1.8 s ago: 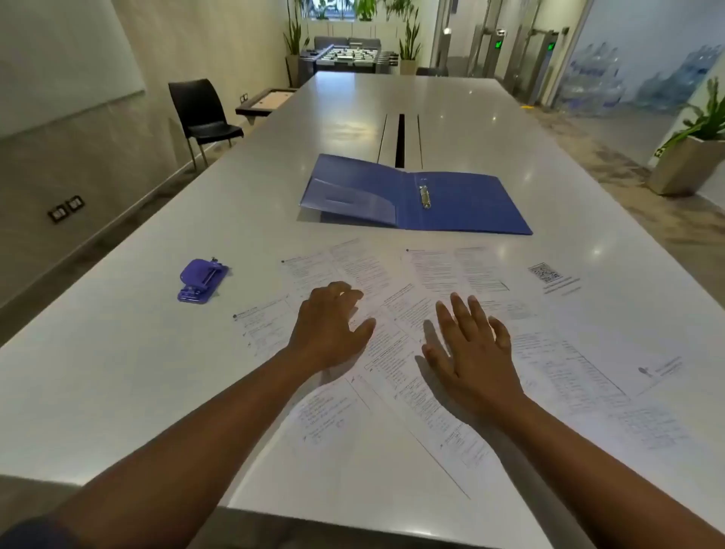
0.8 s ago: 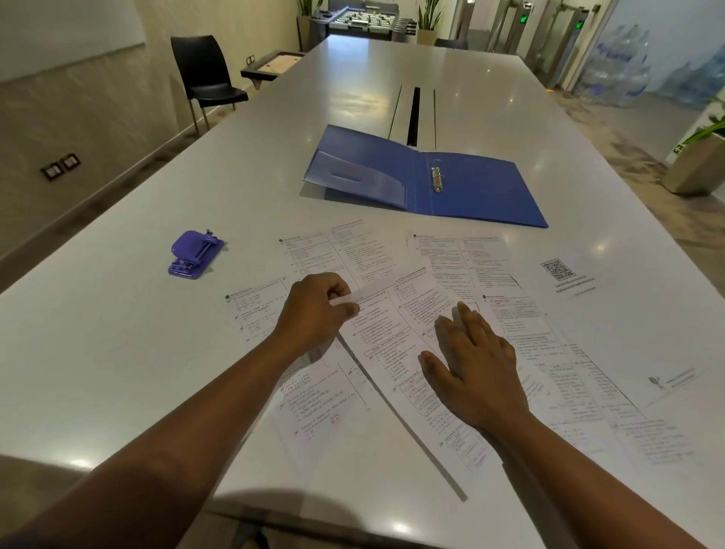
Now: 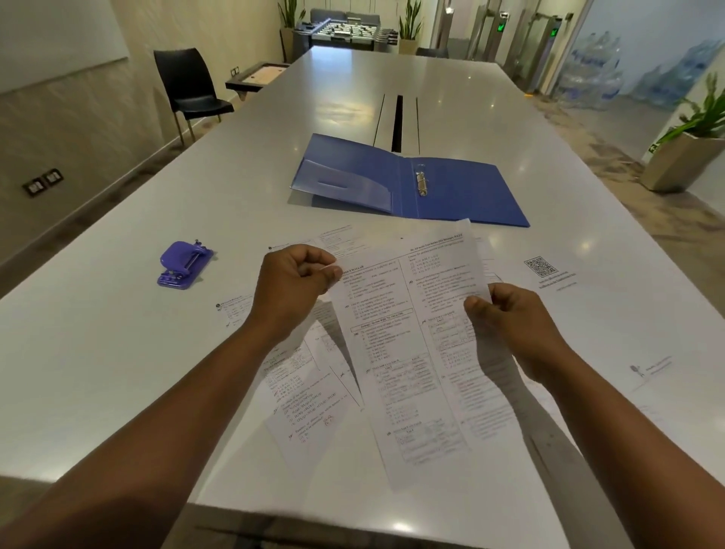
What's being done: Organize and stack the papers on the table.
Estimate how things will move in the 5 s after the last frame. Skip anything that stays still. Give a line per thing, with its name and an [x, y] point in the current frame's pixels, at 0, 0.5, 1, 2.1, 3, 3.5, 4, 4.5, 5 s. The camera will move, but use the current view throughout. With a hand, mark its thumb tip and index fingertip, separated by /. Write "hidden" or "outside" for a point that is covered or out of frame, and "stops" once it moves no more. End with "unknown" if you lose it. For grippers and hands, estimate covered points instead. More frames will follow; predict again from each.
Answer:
printed sheet with tables: [424, 345] [441, 331] [396, 311] [385, 314] [384, 269] [388, 260] [395, 238] [414, 222] [405, 240]
printed question sheet: [331, 243] [331, 243] [292, 236] [307, 214] [264, 192] hidden hidden hidden hidden
left hand: [339, 270]/[334, 264] [334, 308]/[312, 273] [323, 303]/[316, 287] [301, 237]/[292, 229] [294, 181]/[313, 175] [320, 176]/[325, 173] [315, 151]/[330, 148] [340, 179]/[349, 172] [344, 218]/[351, 211]
right hand: [469, 298]/[461, 299] [489, 291]/[484, 292] [434, 266]/[427, 267] [422, 273]/[414, 275] [440, 216]/[429, 221] [440, 227]/[458, 203] [451, 239]/[446, 218] [450, 250]/[445, 230] [445, 255]/[436, 249]

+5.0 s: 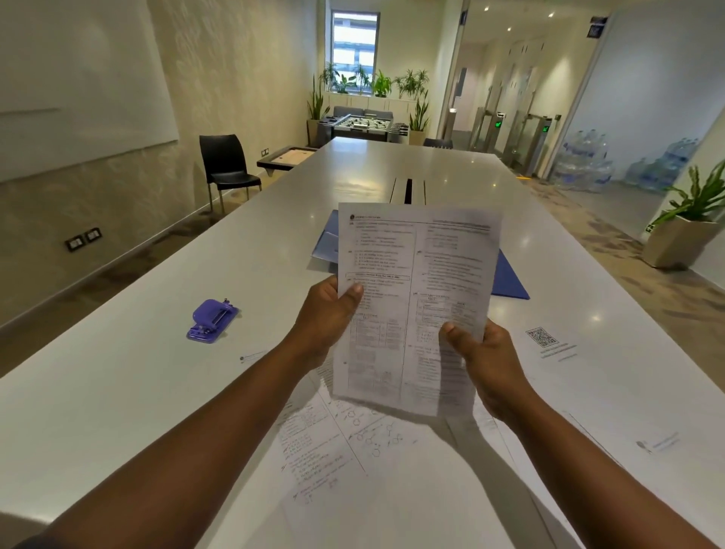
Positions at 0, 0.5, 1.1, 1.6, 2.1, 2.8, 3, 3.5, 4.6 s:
printed sheet with tables: [412, 308] [383, 371] [359, 394] [360, 395] [362, 395] [369, 389] [384, 363] [432, 322] hidden
printed sheet with handwritten diagrams: [334, 436] [334, 436] [270, 399] [276, 382] [281, 381] [281, 381] [285, 378] [285, 335] [374, 356]
left hand: [360, 286]/[367, 281] [306, 334]/[313, 333] [267, 377]/[249, 351] [279, 335]/[277, 333] [296, 332]/[293, 325] [267, 326]/[282, 318] [258, 296]/[273, 302] [266, 214]/[274, 234] [321, 249]/[304, 240]
right hand: [448, 323]/[440, 317] [417, 357]/[411, 357] [392, 380]/[390, 384] [392, 381]/[386, 376] [392, 381]/[386, 379] [397, 376]/[391, 373] [414, 352]/[408, 349] [460, 313]/[455, 315] [452, 311]/[413, 316]

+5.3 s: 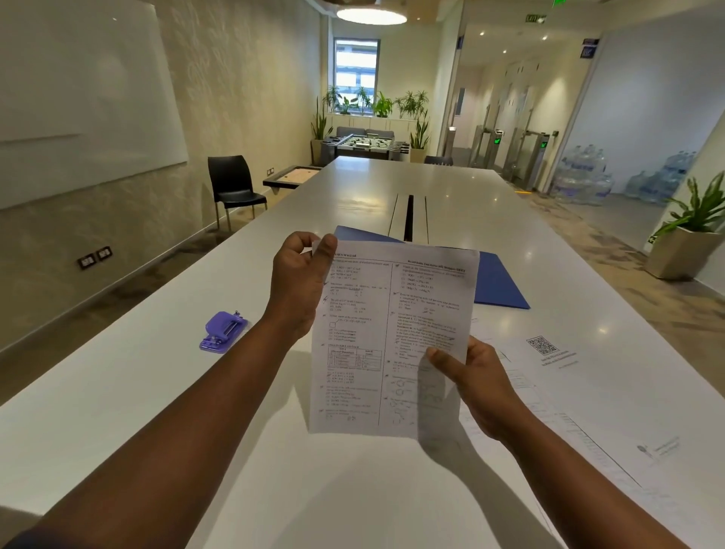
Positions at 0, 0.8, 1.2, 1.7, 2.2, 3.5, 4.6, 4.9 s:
printed sheet with handwritten diagrams: [390, 337] [405, 320] [405, 317] [410, 320] [449, 357] [461, 394] [434, 366] [420, 356]
sheet with QR code: [589, 393] [589, 393] [589, 393] [589, 393] [589, 393] [593, 395] [517, 363] [493, 350]
left hand: [330, 236]/[323, 248] [357, 298]/[360, 285] [357, 308]/[360, 297] [365, 313]/[372, 308] [415, 339]/[422, 330] [429, 370]/[433, 368] [446, 339]/[451, 332] [428, 308]/[440, 309]
right hand: [431, 352]/[423, 343] [429, 346]/[423, 329] [431, 350]/[426, 332] [436, 355]/[431, 341] [484, 371]/[482, 350] [610, 391]/[654, 390] [567, 368]/[587, 379] [537, 350]/[536, 344]

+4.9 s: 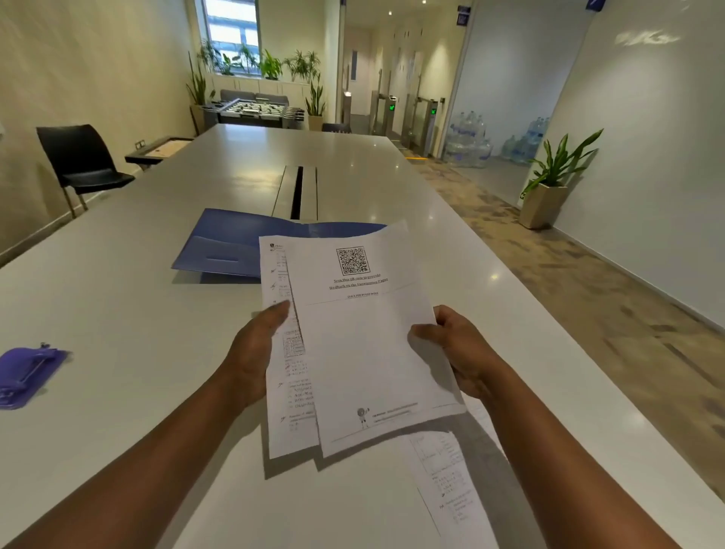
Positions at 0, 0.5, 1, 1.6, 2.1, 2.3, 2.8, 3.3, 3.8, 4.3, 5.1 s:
sheet with QR code: [372, 337] [320, 319] [293, 311] [272, 324] [270, 324] [275, 321] [281, 316] [293, 354] [323, 396] stops
printed sheet with large table: [451, 475] [451, 475] [451, 475] [451, 475] [451, 475] [451, 475] [451, 475] [451, 475] [455, 440] [465, 425] [473, 392]
left hand: [292, 304]/[308, 302] [278, 303]/[285, 287] [227, 276]/[246, 285] [193, 292]/[237, 292] [160, 290]/[232, 286] [165, 277]/[227, 270] [182, 292]/[229, 298] [262, 349]/[270, 329] [288, 387]/[298, 373] [287, 391]/[299, 378] [284, 389]/[293, 374]
right hand: [413, 331]/[413, 323] [371, 322]/[374, 292] [342, 333]/[339, 311] [321, 345]/[321, 322] [329, 345]/[323, 325] [329, 338]/[323, 317] [321, 343]/[322, 322] [330, 361]/[331, 339] [431, 386]/[461, 356] [461, 404]/[499, 391] [513, 349]/[508, 358]

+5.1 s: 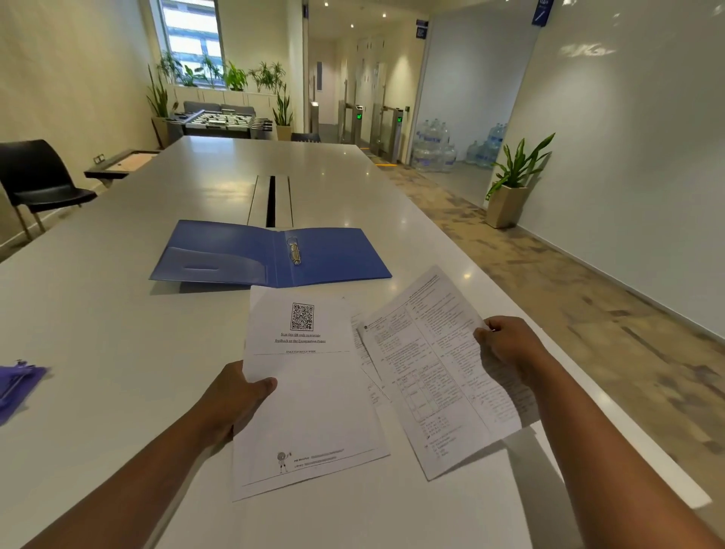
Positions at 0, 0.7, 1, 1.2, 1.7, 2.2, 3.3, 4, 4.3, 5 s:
sheet with QR code: [306, 385] [255, 402] [227, 410] [213, 399] hidden hidden hidden hidden hidden hidden
printed sheet with large table: [444, 368] [350, 371] [310, 369] [292, 360] [256, 318] [232, 323] [232, 377] [230, 389] [231, 390] [215, 391]
printed question sheet: [362, 351] [362, 351] [362, 351] [362, 351] [362, 351] [362, 351] [362, 351] [322, 368] [326, 362] [272, 339]
left hand: [271, 386]/[279, 370] [270, 364]/[272, 343] [235, 354]/[250, 344] [214, 339]/[241, 337] [216, 308]/[220, 292] [202, 308]/[207, 297] [204, 373]/[209, 362] [200, 384]/[206, 376] [200, 385]/[205, 376] [214, 372]/[224, 361]
right hand: [479, 332]/[475, 340] [397, 339]/[394, 347] [359, 342]/[359, 343] [340, 339]/[343, 330] [322, 318]/[322, 294] [296, 337]/[288, 321] [358, 348]/[383, 326] [383, 363]/[392, 359] [399, 340]/[396, 350] [370, 325]/[367, 335]

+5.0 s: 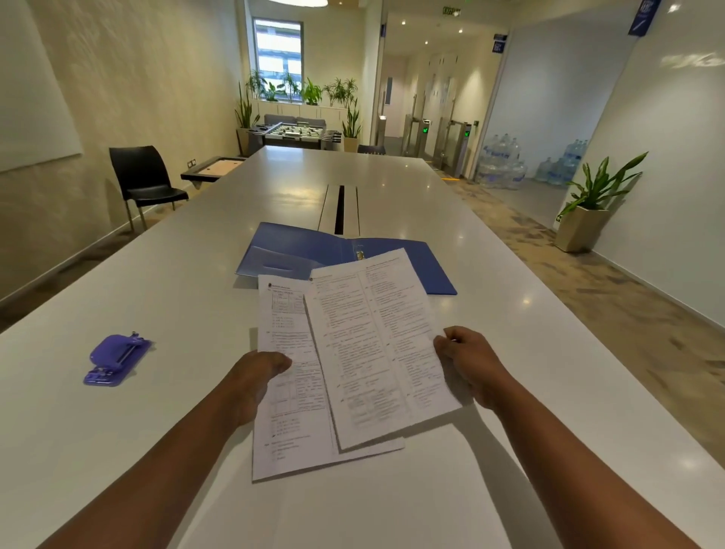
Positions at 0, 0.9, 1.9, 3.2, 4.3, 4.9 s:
printed question sheet: [379, 345] [348, 327] [368, 318] [372, 317] [318, 349] [226, 358]
left hand: [288, 367]/[296, 357] [317, 321]/[316, 310] [313, 306]/[310, 299] [325, 331]/[326, 322] [284, 346]/[282, 341] [161, 345]/[156, 341]
right hand: [439, 341]/[435, 352] [399, 336]/[398, 321] [401, 338]/[394, 320] [394, 359]/[389, 337] [359, 347]/[352, 340] [297, 352]/[291, 347]

